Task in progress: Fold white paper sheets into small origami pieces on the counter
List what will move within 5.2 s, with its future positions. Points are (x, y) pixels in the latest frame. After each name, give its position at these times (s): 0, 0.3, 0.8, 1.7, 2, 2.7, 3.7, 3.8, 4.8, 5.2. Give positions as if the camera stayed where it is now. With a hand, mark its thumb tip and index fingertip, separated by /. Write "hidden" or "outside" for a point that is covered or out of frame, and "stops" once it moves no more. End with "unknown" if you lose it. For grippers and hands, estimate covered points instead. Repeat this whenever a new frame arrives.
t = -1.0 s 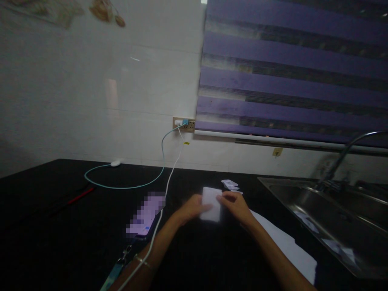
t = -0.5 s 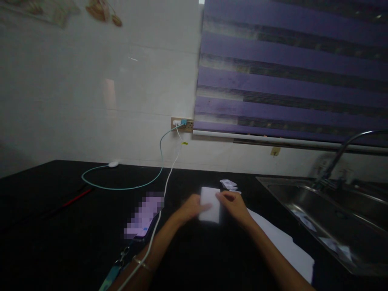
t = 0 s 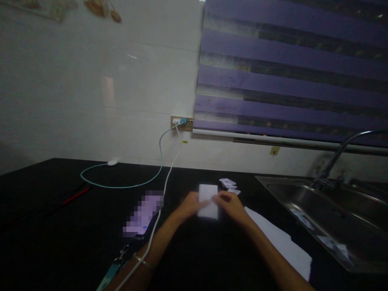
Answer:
folded white paper sheet: (208, 201) (211, 200) (215, 194) (211, 203) (209, 206) (208, 210) (211, 200) (210, 201) (211, 206) (208, 206)
left hand: (211, 202)/(212, 202) (210, 201)/(205, 211) (209, 203)/(202, 218) (207, 199)/(202, 216) (205, 196)/(200, 215) (201, 190)/(200, 203) (205, 199)/(205, 201) (204, 198)/(203, 203) (207, 201)/(209, 214) (208, 202)/(206, 215)
right hand: (214, 196)/(215, 203) (216, 197)/(217, 205) (221, 192)/(221, 199) (215, 199)/(219, 209) (214, 202)/(220, 212) (213, 204)/(218, 213) (216, 196)/(217, 203) (217, 196)/(214, 197) (217, 195)/(213, 192) (212, 204)/(212, 201)

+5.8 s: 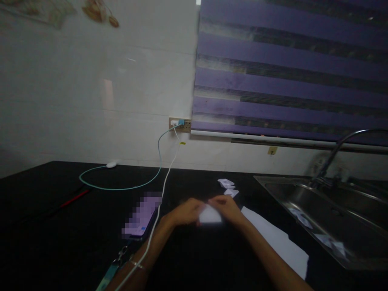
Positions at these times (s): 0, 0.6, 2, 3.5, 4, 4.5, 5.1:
folded white paper sheet: (210, 214) (215, 205) stops
left hand: (208, 207)/(206, 219) (205, 202)/(203, 217) (203, 196)/(201, 211) (155, 208)/(160, 191) (153, 202)/(157, 188) (143, 207)/(151, 186) (147, 195)/(148, 184)
right hand: (209, 202)/(208, 207) (216, 198)/(215, 200) (212, 202)/(209, 197) stops

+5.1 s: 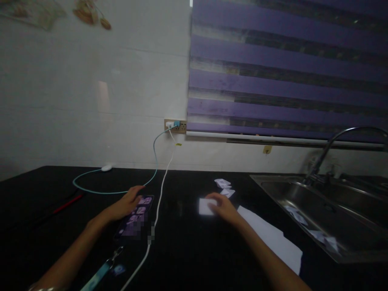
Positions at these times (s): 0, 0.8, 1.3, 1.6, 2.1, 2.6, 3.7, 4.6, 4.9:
left hand: (143, 198)/(144, 187) (123, 225)/(136, 193) unknown

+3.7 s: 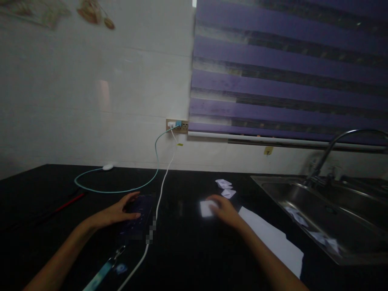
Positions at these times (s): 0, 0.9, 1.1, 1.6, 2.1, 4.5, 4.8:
left hand: (138, 212)/(139, 193) (142, 209)/(140, 192) (140, 211)/(140, 192) (135, 205)/(138, 191) (138, 213)/(139, 192) (131, 220)/(138, 193) unknown

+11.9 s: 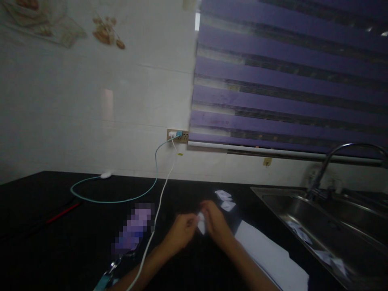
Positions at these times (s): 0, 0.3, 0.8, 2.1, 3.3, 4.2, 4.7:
left hand: (200, 216)/(198, 230) (198, 214)/(196, 229) (195, 210)/(195, 223) (192, 209)/(191, 220) (194, 212)/(192, 228) (196, 215)/(196, 223) (195, 214)/(192, 226)
right hand: (205, 211)/(200, 205) (205, 210)/(200, 207) (201, 206)/(205, 202) (198, 216)/(197, 212) (200, 223)/(199, 214) (200, 215)/(199, 208) (201, 211)/(199, 211)

